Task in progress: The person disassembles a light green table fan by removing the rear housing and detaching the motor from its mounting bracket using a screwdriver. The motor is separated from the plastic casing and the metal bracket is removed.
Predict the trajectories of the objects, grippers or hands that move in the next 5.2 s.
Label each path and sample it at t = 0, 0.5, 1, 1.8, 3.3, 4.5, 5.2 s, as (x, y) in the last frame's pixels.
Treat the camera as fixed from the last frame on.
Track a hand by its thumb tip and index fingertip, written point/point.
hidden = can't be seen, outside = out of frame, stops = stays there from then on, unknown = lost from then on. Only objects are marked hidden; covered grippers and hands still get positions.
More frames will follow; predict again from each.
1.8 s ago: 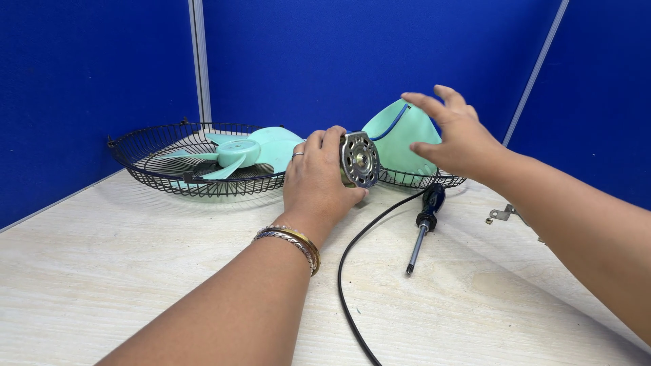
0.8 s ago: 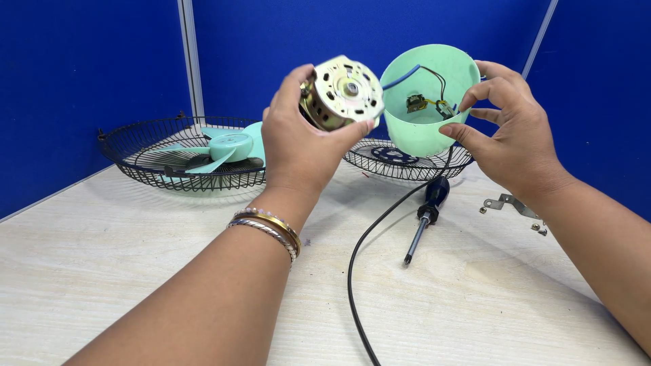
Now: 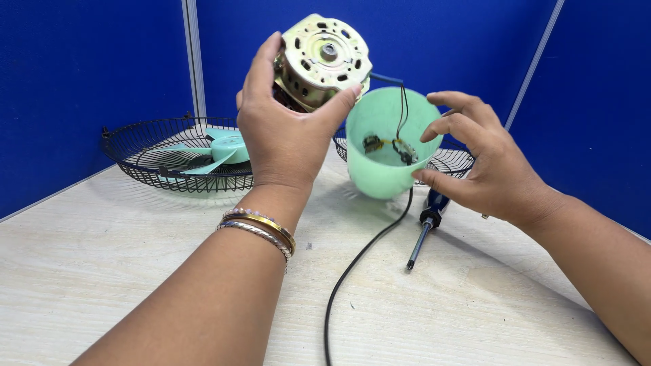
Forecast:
metal fan motor: (321, 63) (378, 91) (423, 92) (429, 95) (408, 115) (368, 148) (376, 162)
light green plastic motor housing with cord: (393, 142) (408, 184) (408, 184) (408, 184) (408, 184) (432, 169) (449, 179)
left hand: (355, 93)/(277, 40) (389, 146)/(369, 47) (424, 161)/(443, 66) (403, 97)/(362, 36) (432, 151)/(378, 46) (352, 119)/(323, 116) (370, 140)/(358, 128)
right hand: (414, 182)/(424, 146) (412, 156)/(450, 66) (391, 140)/(439, 51) (406, 140)/(461, 48) (390, 162)/(439, 61) (390, 190)/(407, 118) (383, 212)/(389, 122)

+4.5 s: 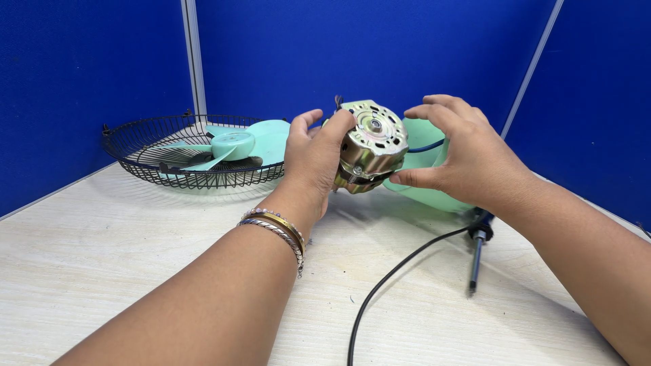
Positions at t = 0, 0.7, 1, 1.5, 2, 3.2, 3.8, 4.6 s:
metal fan motor: (368, 145) (377, 159) (380, 159) (375, 163) (364, 165) (352, 150) (360, 156) (355, 148)
light green plastic motor housing with cord: (432, 166) (450, 176) (452, 178) (453, 172) (411, 166) stops
bent metal mounting bracket: hidden hidden hidden (518, 201) (518, 201) (518, 201) (508, 189) (400, 103)
left hand: (352, 115)/(323, 113) (370, 137)/(358, 125) (399, 211)/(358, 126) (392, 187)/(353, 133) (372, 176)/(327, 145) (358, 145)/(340, 157) (367, 150)/(350, 160) (350, 140)/(340, 153)
right hand: (391, 187)/(407, 114) (384, 210)/(389, 119) (390, 201)/(395, 122) (379, 212)/(387, 127) (374, 211)/(384, 128) (488, 176)/(501, 167) (507, 199)/(513, 197) (410, 144)/(423, 139)

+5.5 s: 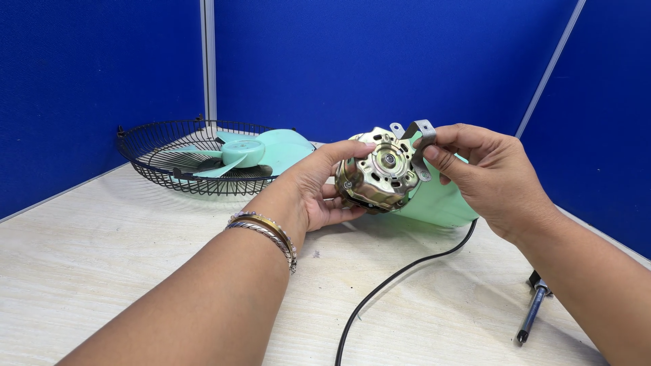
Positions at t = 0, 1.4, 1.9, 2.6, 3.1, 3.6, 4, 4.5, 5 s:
metal fan motor: (378, 170) (374, 173) (376, 174) (376, 178) (377, 184) (376, 169) (377, 173) stops
bent metal mounting bracket: (421, 136) (408, 160) (413, 164) (413, 168) (413, 174) (414, 167) (407, 169) stops
left hand: (373, 142)/(366, 162) (370, 139)/(357, 165) (375, 140)/(361, 163) (377, 138)/(367, 159) (384, 168)/(378, 172) (369, 138)/(368, 150) (375, 138)/(379, 151) (387, 145)/(384, 155) (385, 145)/(380, 154)
right hand: (426, 151)/(417, 146) (412, 171)/(402, 168) (394, 183)/(403, 171) (392, 193)/(399, 188) (393, 194)/(401, 191) (391, 189)/(401, 182) (388, 188)/(398, 182) (387, 188)/(402, 185) (386, 185)/(396, 182)

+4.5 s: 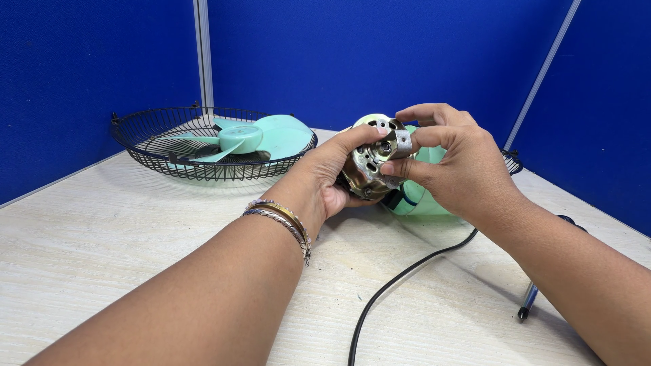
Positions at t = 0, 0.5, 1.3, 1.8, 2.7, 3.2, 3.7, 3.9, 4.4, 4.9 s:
bent metal mounting bracket: (399, 141) (398, 141) (398, 142) (389, 139) (388, 137) (385, 135) (375, 133) (375, 135) (379, 138) (389, 138)
left hand: (382, 127)/(380, 139) (380, 127)/(375, 139) (380, 124)/(374, 136) (371, 123)/(367, 133) (367, 122)/(360, 134) (365, 117)/(366, 134) (357, 114)/(366, 131) (359, 116)/(366, 130) (363, 119)/(361, 131) (369, 122)/(365, 135)
right hand: (382, 171)/(398, 169) (382, 169)/(392, 165) (382, 168)/(391, 163) (386, 174)/(399, 137) (383, 190)/(393, 145) (381, 185)/(395, 151) (379, 185)/(383, 161) (381, 178)/(391, 149) (385, 181)/(403, 135) (381, 175)/(403, 149)

